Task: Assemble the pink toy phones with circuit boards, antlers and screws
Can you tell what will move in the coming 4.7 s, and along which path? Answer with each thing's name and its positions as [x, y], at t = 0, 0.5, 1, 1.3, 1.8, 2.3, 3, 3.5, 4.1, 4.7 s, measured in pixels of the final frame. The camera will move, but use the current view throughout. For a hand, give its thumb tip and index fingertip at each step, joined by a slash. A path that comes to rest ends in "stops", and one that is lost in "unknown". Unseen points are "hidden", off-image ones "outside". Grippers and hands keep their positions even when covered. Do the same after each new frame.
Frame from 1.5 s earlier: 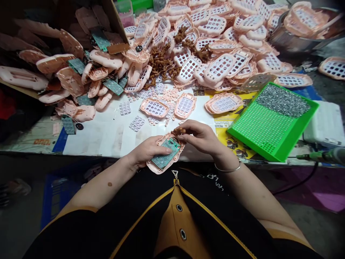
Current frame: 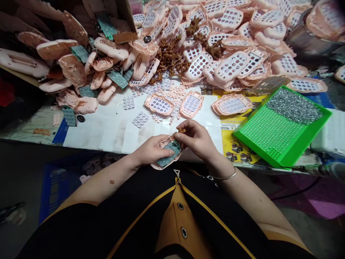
brown plastic antlers: [181, 132] [181, 136] [181, 135] [179, 134] [184, 137] [182, 136] [178, 133] [177, 131] [174, 130] [172, 132]
left hand: [177, 154]/[178, 145] [177, 155]/[178, 148] [176, 156]/[178, 146] [176, 154]/[176, 147] [176, 156]/[177, 147] [180, 146]/[177, 145] [174, 134]/[177, 142] [174, 132]/[177, 143] [177, 142]/[174, 140] [177, 142]/[175, 138]
right hand: [174, 136]/[179, 132] [176, 133]/[180, 130] [175, 137]/[179, 137] [175, 136]/[177, 132] [177, 138]/[181, 139] [175, 137]/[180, 136] [183, 139]/[184, 139] [186, 133]/[181, 135] [182, 134]/[180, 134] [179, 140]/[179, 136]

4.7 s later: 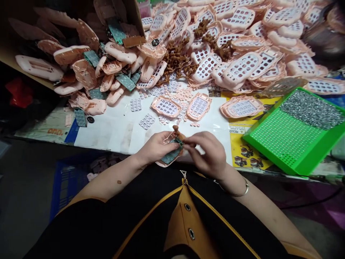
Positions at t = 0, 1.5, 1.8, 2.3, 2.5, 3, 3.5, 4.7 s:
pink phone back shell with circuit board: [170, 153] [173, 148] [172, 150] [169, 153] [169, 154] [167, 154] [164, 152] [142, 136]
brown plastic antlers: [179, 135] [200, 126] [186, 127] [182, 130] [178, 131] [178, 133] [171, 129] [148, 114]
pink phone front shell with keypad: [243, 107] [243, 107] [243, 107] [243, 107] [243, 107] [243, 107] [243, 107] [236, 103]
left hand: [184, 144]/[183, 140] [183, 141]/[185, 137] [183, 142]/[184, 137] [180, 146]/[181, 142] [181, 146]/[180, 143] [179, 150]/[179, 144] [174, 145]/[176, 140] [146, 126]/[149, 122]
right hand: [186, 143]/[186, 138] [205, 134]/[205, 128] [190, 135]/[190, 131] [187, 136]/[187, 133] [181, 131]/[178, 123] [173, 136]/[178, 130] [172, 132]/[173, 129] [239, 111]/[240, 110]

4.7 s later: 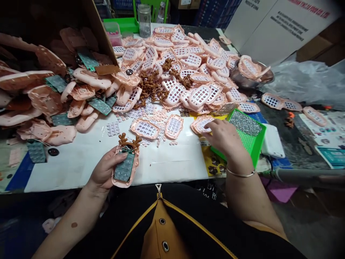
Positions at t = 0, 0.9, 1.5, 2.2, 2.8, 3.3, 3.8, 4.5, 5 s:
pink phone back shell with circuit board: [125, 166] [161, 163] [174, 165] [161, 169] [141, 157] [146, 150] [161, 153] [161, 161] [160, 160]
brown plastic antlers: [129, 142] [165, 137] [175, 140] [161, 143] [130, 135] [153, 135] [167, 139] [169, 146] [158, 148]
pink phone front shell with keypad: [203, 124] [188, 167] [196, 168] [177, 167] [169, 163] [165, 162] [171, 159] hidden hidden
left hand: [129, 155]/[131, 149] [164, 151]/[164, 148] [174, 151]/[178, 151] [165, 157]/[164, 152] [129, 148]/[146, 142] [153, 153]/[148, 137] [175, 161]/[162, 137] [169, 157]/[160, 147] [170, 162]/[165, 149]
right hand: [205, 130]/[206, 128] [196, 178]/[191, 174] [197, 162]/[186, 158] [175, 165]/[160, 153] [171, 176]/[160, 161] [164, 177]/[157, 156] [158, 180]/[153, 149] [156, 179]/[153, 168] [168, 167]/[164, 163]

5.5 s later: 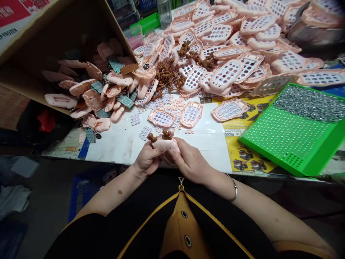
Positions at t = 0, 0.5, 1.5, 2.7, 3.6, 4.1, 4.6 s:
pink phone back shell with circuit board: [165, 146] [165, 148] [166, 142] [181, 141] [167, 133] [200, 146] [237, 162]
brown plastic antlers: [160, 136] [158, 143] [147, 129] [194, 130] [169, 112] [202, 123] [243, 140]
left hand: [166, 147]/[171, 136] [170, 153]/[170, 140] [155, 137]/[161, 131] [178, 152]/[178, 136] [167, 131]/[173, 132] [209, 142]/[206, 132] [257, 160]/[248, 157]

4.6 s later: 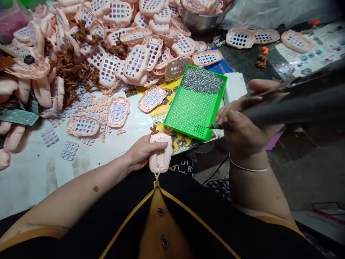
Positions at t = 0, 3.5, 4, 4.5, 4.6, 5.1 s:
pink phone back shell with circuit board: [160, 152] [156, 157] [153, 161] [153, 150] [153, 149] [151, 143]
brown plastic antlers: [161, 130] [153, 134] [150, 134] [150, 128] [149, 127] [142, 123]
left hand: [170, 145]/[169, 142] [167, 156]/[165, 148] [165, 154]/[163, 151] [161, 147]/[161, 141] [161, 145]/[161, 138] [157, 137]/[156, 130]

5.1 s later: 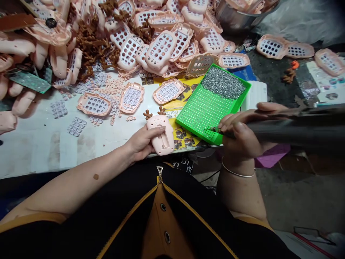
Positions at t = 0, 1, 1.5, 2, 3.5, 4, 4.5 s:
pink phone back shell with circuit board: [160, 135] [160, 133] [164, 131] [164, 127] [161, 125] [162, 126] [124, 146]
brown plastic antlers: [155, 112] [153, 112] [155, 110] [156, 107] [151, 107] [152, 107] [108, 125]
dark electric screwdriver: [291, 128] [282, 156] [276, 172] [310, 147] hidden [236, 161] hidden
left hand: [168, 129]/[167, 122] [167, 127]/[165, 121] [170, 125]/[166, 121] [170, 128]/[169, 121] [165, 123]/[163, 116] [165, 124]/[164, 118] [123, 154]/[130, 140]

